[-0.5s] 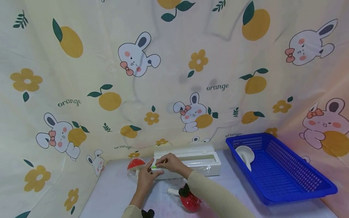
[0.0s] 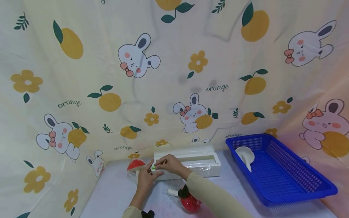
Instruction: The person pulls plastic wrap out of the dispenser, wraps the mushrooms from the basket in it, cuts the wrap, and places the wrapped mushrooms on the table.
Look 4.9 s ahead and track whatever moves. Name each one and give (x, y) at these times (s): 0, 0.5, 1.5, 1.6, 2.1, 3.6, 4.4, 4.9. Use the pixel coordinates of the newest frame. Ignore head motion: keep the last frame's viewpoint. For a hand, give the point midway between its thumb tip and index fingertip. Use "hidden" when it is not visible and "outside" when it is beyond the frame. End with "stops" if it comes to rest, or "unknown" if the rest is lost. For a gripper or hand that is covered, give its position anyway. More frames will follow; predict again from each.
green slide cutter: (154, 168) (154, 168) (161, 166) (162, 166) (182, 165) hidden hidden (217, 162)
clear plastic wrap sheet: (177, 188) (177, 188) (177, 188) (177, 188) (177, 188) (177, 188) (189, 194) (189, 196)
left hand: (161, 165) (161, 165) (161, 165) (161, 165) (161, 165) (162, 166) (165, 177) (168, 188)
right hand: (158, 167) (159, 168) (165, 168) (168, 167) (187, 166) (211, 165) (209, 178) (209, 195)

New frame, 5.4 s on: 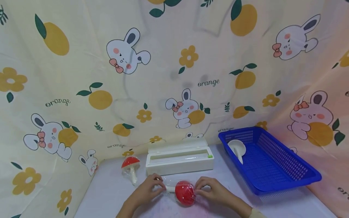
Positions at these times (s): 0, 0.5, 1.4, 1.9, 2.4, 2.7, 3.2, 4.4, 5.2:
red-capped toy mushroom: (182, 192) (182, 193) (182, 186) (184, 184) (186, 181) stops
clear plastic wrap sheet: (179, 190) (179, 191) (180, 186) (181, 184) (181, 181) (180, 181) (180, 180) (181, 178) (180, 182)
left hand: (168, 190) (173, 188) (174, 185) (175, 183) (168, 176) (171, 179) (168, 175) (171, 178) (173, 190)
right hand: (198, 192) (191, 187) (193, 183) (198, 181) (200, 181) (200, 180) (198, 176) (198, 177) (193, 176)

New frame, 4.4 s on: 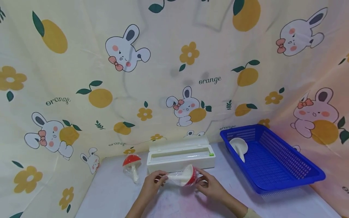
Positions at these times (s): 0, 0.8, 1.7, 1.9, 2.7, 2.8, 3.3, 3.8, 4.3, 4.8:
red-capped toy mushroom: (185, 176) (184, 179) (171, 177) (160, 170) (123, 162) (122, 162) (113, 165) (113, 172) stops
clear plastic wrap sheet: (182, 177) (181, 181) (168, 179) (157, 173) (122, 164) (120, 164) (113, 167) (114, 174) stops
left hand: (172, 176) (173, 189) (161, 187) (151, 182) (120, 175) (117, 176) (110, 181) (114, 186) (111, 186) (129, 168)
right hand: (199, 176) (194, 174) (196, 174) (202, 169) (209, 154) (208, 154) (207, 155) (207, 155) (207, 153) (206, 149)

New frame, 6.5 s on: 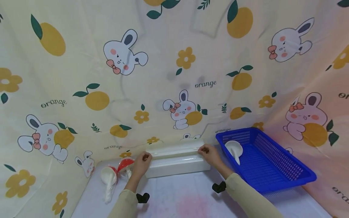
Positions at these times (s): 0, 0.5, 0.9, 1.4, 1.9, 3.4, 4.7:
clear plastic wrap sheet: (175, 156) (175, 155) (175, 153) (175, 151) (175, 148) (174, 139) (173, 149)
left hand: (154, 156) (154, 153) (153, 151) (153, 146) (151, 141) (146, 124) (140, 138)
right hand: (202, 151) (202, 148) (202, 144) (203, 140) (203, 136) (203, 117) (205, 136)

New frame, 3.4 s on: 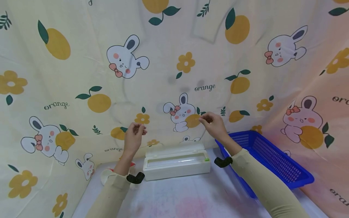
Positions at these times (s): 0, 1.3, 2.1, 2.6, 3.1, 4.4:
clear plastic wrap sheet: (174, 140) (173, 151) (174, 169) (180, 185) (181, 191) (182, 198)
left hand: (147, 126) (141, 139) (144, 168) (152, 193) (155, 213) (159, 216)
right hand: (203, 119) (205, 137) (209, 169) (216, 188) (218, 204) (217, 214)

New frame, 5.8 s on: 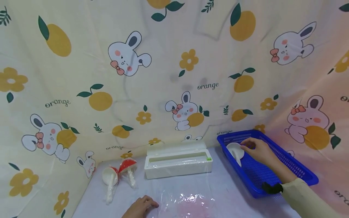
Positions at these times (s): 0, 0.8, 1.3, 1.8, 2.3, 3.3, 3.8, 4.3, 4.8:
red-capped toy mushroom: (236, 152) (236, 152) (236, 152) (236, 152) (237, 149) (215, 140) (195, 161) (181, 186) (177, 195)
right hand: (244, 146) (242, 152) (242, 159) (243, 158) (245, 152) (227, 147) (209, 166) (197, 188) (193, 196)

